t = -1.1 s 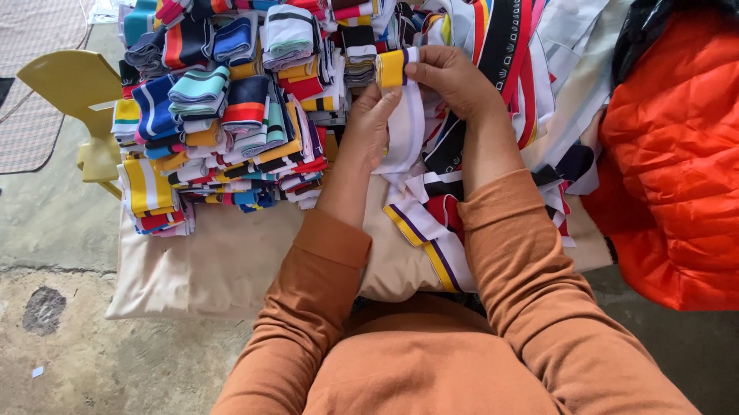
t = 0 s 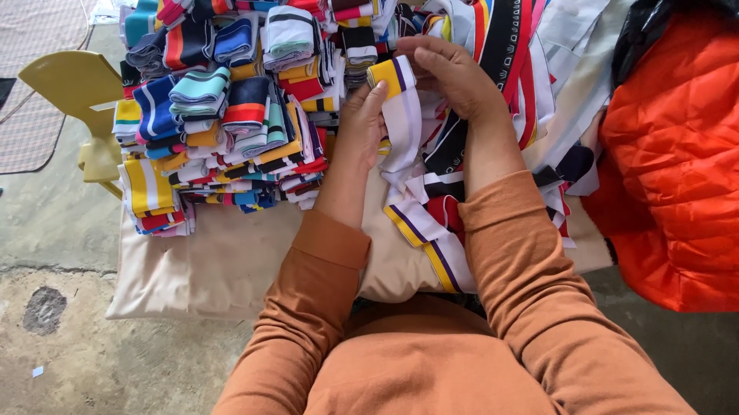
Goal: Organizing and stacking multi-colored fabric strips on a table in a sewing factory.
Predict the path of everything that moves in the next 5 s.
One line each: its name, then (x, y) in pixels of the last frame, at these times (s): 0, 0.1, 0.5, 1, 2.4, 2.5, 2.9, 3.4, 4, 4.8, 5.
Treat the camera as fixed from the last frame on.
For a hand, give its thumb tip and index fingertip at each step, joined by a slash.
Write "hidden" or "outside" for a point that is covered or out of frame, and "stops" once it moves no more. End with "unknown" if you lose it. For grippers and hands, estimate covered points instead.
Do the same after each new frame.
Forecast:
left hand: (382, 82)/(387, 78) (384, 80)/(387, 75) (398, 90)/(400, 83) (367, 74)/(386, 78) (395, 88)/(397, 96) (392, 88)/(395, 95) (374, 75)/(380, 73) (391, 87)/(392, 84) (398, 99)/(393, 72) (388, 89)/(375, 67) (386, 85)/(374, 63)
right hand: (415, 52)/(397, 46) (417, 51)/(400, 66) (406, 61)/(400, 65) (403, 72)/(393, 63) (404, 72)/(397, 67) (402, 74)/(396, 68) (403, 85)/(391, 69) (415, 53)/(398, 61) (404, 83)/(397, 73) (413, 58)/(394, 68) (401, 85)/(392, 80)

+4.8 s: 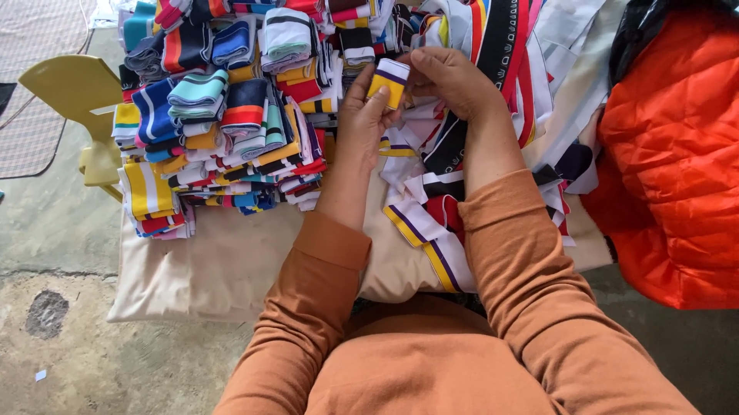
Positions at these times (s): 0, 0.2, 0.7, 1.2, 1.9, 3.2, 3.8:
yellow, purple and white fabric strip: (388, 83) (386, 81) (391, 81) (382, 34) (354, 34) (352, 38) (352, 40)
left hand: (386, 88)/(373, 66) (384, 84)/(373, 62) (389, 88)/(389, 76) (411, 117)/(417, 100) (411, 114)/(418, 111) (408, 126)/(410, 131) (410, 127)/(413, 131)
right hand: (411, 56)/(392, 67) (400, 83)/(390, 79) (396, 79)/(390, 75) (388, 29)/(381, 18) (358, 23)/(382, 23) (345, 49)/(359, 10) (369, 43)/(372, 20)

